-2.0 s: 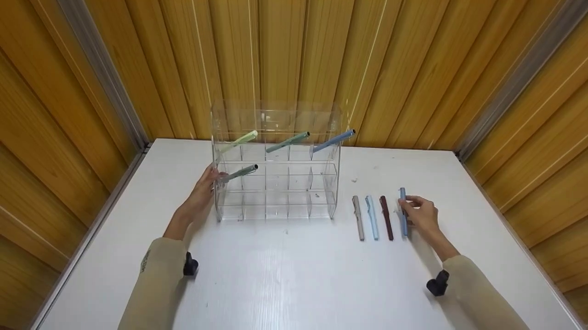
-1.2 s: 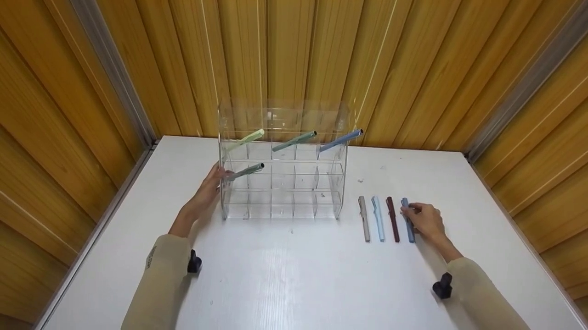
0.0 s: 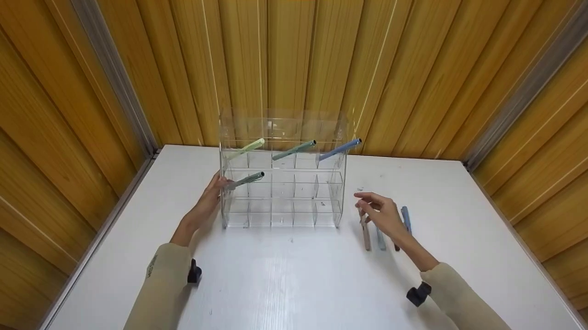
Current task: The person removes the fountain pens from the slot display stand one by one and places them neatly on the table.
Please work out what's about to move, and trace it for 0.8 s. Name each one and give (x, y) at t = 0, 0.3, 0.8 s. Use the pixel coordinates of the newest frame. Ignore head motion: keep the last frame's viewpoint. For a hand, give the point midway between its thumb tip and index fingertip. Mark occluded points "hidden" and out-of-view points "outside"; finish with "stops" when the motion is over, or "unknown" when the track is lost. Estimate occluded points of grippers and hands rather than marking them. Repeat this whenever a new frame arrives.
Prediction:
right hand: (362, 202) (338, 201) (306, 199)

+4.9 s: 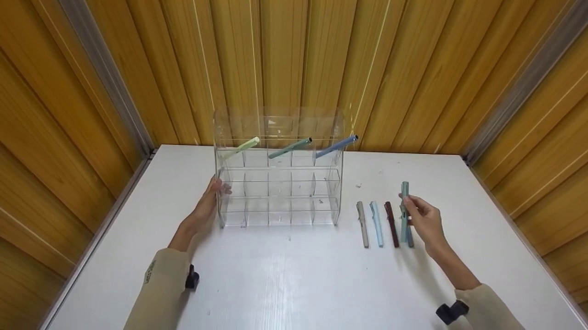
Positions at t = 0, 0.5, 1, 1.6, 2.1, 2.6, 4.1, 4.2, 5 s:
sage green fountain pen: (404, 212) (422, 213) (429, 216) (426, 219) (426, 226) stops
right hand: (408, 198) (427, 201) (433, 205) (430, 210) (429, 218) (427, 221) (388, 186) (382, 184) (360, 147)

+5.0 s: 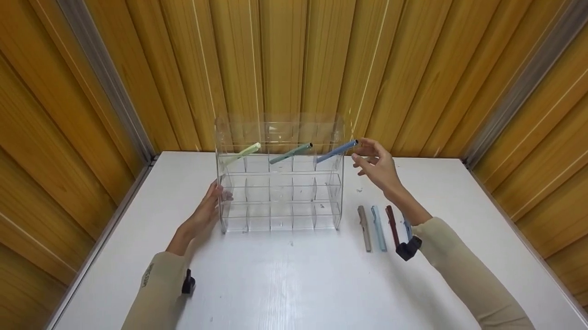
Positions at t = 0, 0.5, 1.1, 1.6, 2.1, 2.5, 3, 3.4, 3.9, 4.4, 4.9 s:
blue fountain pen: (337, 151) (337, 151) (337, 151) (360, 149) (393, 168) (411, 187) (415, 198) (424, 202) (444, 223) (447, 235) (442, 235)
right hand: (361, 151) (351, 146) (352, 148) (377, 149) (412, 153) (424, 171) (428, 180) (434, 185) (443, 204) (447, 220) (441, 221)

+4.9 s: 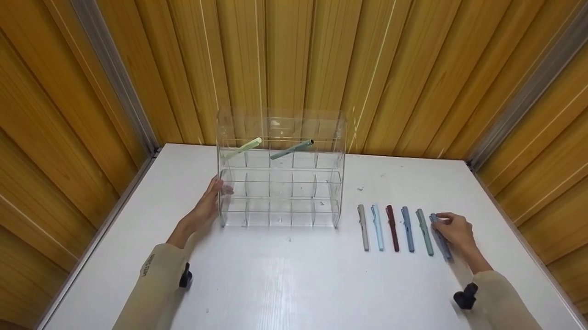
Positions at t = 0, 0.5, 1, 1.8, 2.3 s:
right hand: (442, 223) (441, 221) (443, 208) (389, 181) (354, 171)

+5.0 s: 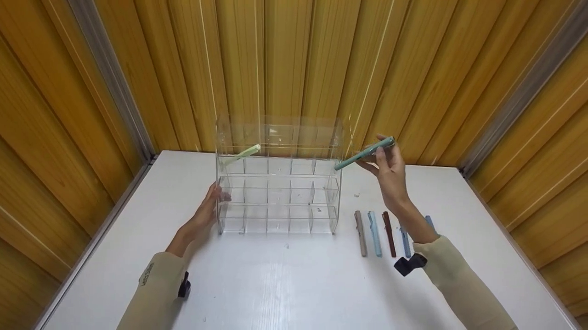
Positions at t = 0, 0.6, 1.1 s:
teal green fountain pen: hidden (409, 176) (425, 192)

